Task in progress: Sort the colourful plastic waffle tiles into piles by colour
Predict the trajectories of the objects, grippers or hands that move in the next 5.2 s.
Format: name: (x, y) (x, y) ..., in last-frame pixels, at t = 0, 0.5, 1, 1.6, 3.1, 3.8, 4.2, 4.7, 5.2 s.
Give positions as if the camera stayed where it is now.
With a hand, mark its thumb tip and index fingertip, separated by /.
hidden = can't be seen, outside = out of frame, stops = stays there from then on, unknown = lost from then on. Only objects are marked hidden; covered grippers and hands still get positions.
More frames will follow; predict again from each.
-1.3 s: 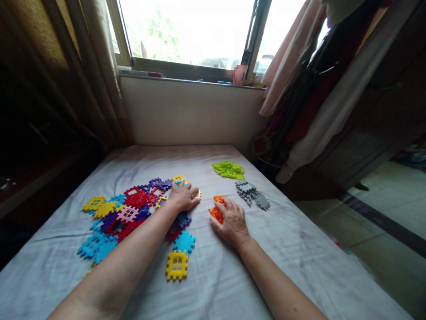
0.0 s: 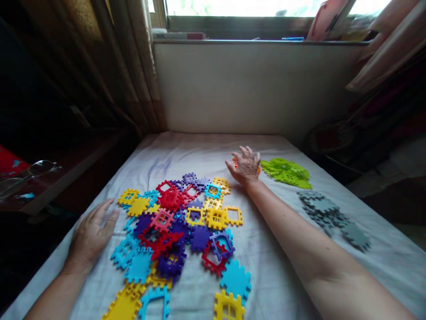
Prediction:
heap of mixed-colour waffle tiles: (172, 228) (173, 239) (174, 269) (174, 272) (176, 260) stops
purple open-frame tile: hidden hidden hidden hidden (286, 261) (280, 257) (289, 259) (308, 299) (308, 299)
left hand: (114, 210)/(115, 200) (153, 205)/(156, 194) (149, 266)/(151, 222) (180, 300)/(184, 266) (167, 304)/(171, 272) (167, 294)/(171, 269) (172, 297)/(173, 264) (176, 295)/(173, 262) (156, 285)/(160, 262)
right hand: (225, 162)/(229, 155) (184, 195)/(185, 189) (227, 244)/(220, 231) (224, 285)/(218, 270) (227, 260)/(227, 245) (265, 250)/(269, 237) (288, 252)/(288, 240) (185, 296)/(185, 268) (195, 294)/(193, 283)

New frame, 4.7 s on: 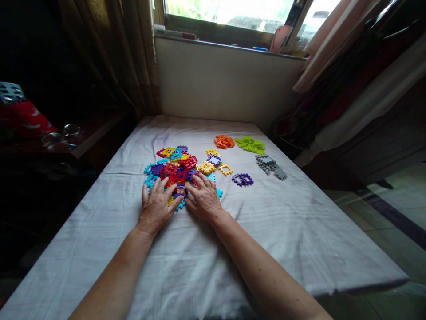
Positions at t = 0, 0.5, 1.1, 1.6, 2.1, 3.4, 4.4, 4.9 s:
dark purple waffle tile: (181, 190) (183, 187) (244, 178) (248, 178) hidden hidden hidden hidden
solid purple waffle tile: (214, 160) (214, 160) (214, 160) (214, 160) (222, 160) (246, 175) stops
purple waffle tile: hidden hidden hidden hidden (213, 157) (213, 157) (217, 159) (216, 171)
left hand: (180, 197)/(177, 186) (169, 192)/(169, 186) (181, 192)/(179, 182) (176, 192)/(177, 193) (172, 191)/(175, 191) (170, 189)/(173, 190) stops
right hand: (185, 198)/(184, 187) (191, 191)/(189, 191) (253, 176)/(251, 177) (221, 167)/(219, 158) (227, 164)/(224, 163) (212, 162)/(212, 162) (221, 162)/(218, 161) (213, 175)/(212, 167)

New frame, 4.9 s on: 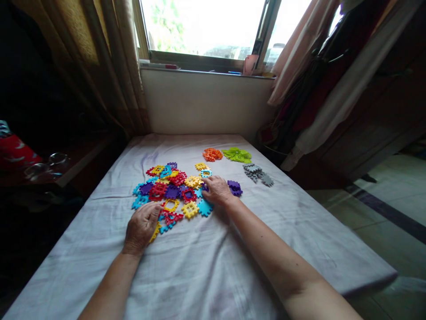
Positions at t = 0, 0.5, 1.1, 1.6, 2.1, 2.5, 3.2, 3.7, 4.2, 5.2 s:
purple waffle tile: (206, 186) (229, 187) (233, 187) (233, 187) (233, 187) (233, 187) hidden hidden hidden hidden
purple waffle tile: hidden hidden (186, 194) (186, 194) (179, 193) (195, 178) (225, 181) (228, 184) (231, 187) hidden
solid purple waffle tile: (172, 192) (172, 192) (172, 192) (172, 192) (172, 192) (172, 192) (172, 192) (172, 192) (169, 191) (231, 192)
left hand: (157, 208)/(161, 210) (158, 208)/(161, 209) (173, 219)/(170, 205) (172, 217)/(171, 206) (160, 215)/(163, 205) (160, 215)/(164, 205) (163, 215)/(164, 206) (164, 216)/(164, 206) (166, 217)/(166, 206) (167, 201)/(168, 196)
right hand: (204, 190)/(202, 181) (230, 185)/(226, 184) (203, 181)/(208, 173) (189, 191)/(192, 188) (176, 199)/(179, 192) (196, 177)/(192, 175) (225, 181)/(219, 180) (208, 182)/(203, 181) (176, 191)/(176, 191) (231, 176)/(228, 175)

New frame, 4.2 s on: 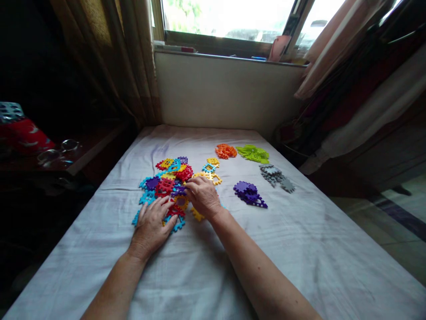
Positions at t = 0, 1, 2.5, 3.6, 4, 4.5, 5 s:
solid purple waffle tile: (179, 189) (246, 194) (246, 194) (246, 194) (246, 194) (246, 194) hidden
purple waffle tile: hidden hidden hidden hidden (189, 177) (189, 174) (223, 178)
left hand: (174, 215)/(174, 203) (176, 198)/(177, 193) (175, 198)/(176, 194) (192, 190)/(191, 186) (190, 182)/(186, 179) (188, 177)/(182, 180) (219, 178)/(216, 176)
right hand: (186, 189)/(185, 189) (247, 177)/(243, 176) (260, 183)/(257, 183) (251, 178)/(248, 178) (253, 177)/(250, 177) (254, 175)/(251, 175) (228, 181)/(221, 178)

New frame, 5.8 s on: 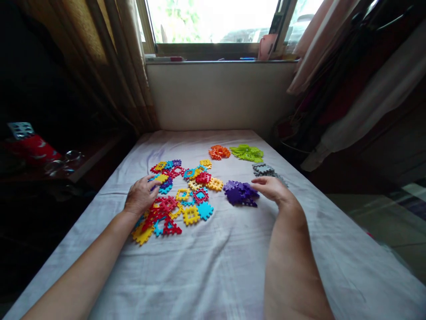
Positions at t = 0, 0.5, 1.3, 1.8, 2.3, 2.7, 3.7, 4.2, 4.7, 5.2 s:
purple window tile: (166, 184) (168, 181) (236, 172) (240, 187) (240, 187) (240, 187) (240, 187) hidden hidden hidden
purple window tile: (176, 164) (176, 164) (176, 164) (176, 164) (176, 164) (174, 163) (247, 170) (239, 185) stops
purple waffle tile: hidden hidden hidden hidden hidden hidden hidden hidden (168, 170) (178, 165)
left hand: (157, 188)/(160, 185) (165, 185)/(166, 185) (186, 187)/(187, 181) (170, 184)/(172, 177) (176, 167)/(176, 162) (175, 166)/(173, 161) (209, 172)/(206, 170) (164, 178)/(164, 178) (171, 174)/(168, 173) (182, 172)/(182, 172)
right hand: (251, 186)/(249, 183) (254, 173)/(252, 174) (238, 172)/(235, 173) (253, 180)/(250, 182) unknown

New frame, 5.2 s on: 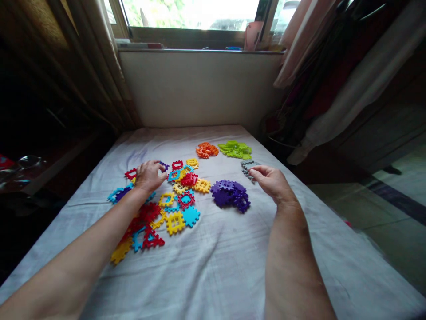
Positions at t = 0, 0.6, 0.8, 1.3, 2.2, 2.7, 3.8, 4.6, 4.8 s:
purple waffle tile: (162, 166) (223, 189) (222, 194) (222, 194) (222, 194) hidden hidden hidden hidden
solid dark purple tile: (124, 195) (124, 195) (124, 195) (126, 193) (131, 192) (202, 194) hidden hidden hidden
bunch of purple waffle tiles: (230, 195) (230, 195) (230, 195) (230, 195) (230, 195) (230, 195) (223, 188) (221, 167) (224, 171)
left hand: (167, 174)/(167, 173) (232, 213)/(233, 208) (214, 206)/(212, 198) (127, 197)/(126, 198) (131, 184)/(133, 188) (197, 184)/(198, 184) (201, 192)/(202, 180) (192, 191)/(192, 180) (165, 177)/(166, 170)
right hand: (248, 170)/(247, 173) (248, 168)/(246, 170) (247, 168)/(246, 170) (243, 170)/(242, 171) (241, 171)/(239, 171) (203, 190)/(200, 189) (215, 200)/(224, 181) (210, 170)/(216, 157) (191, 169)/(192, 161)

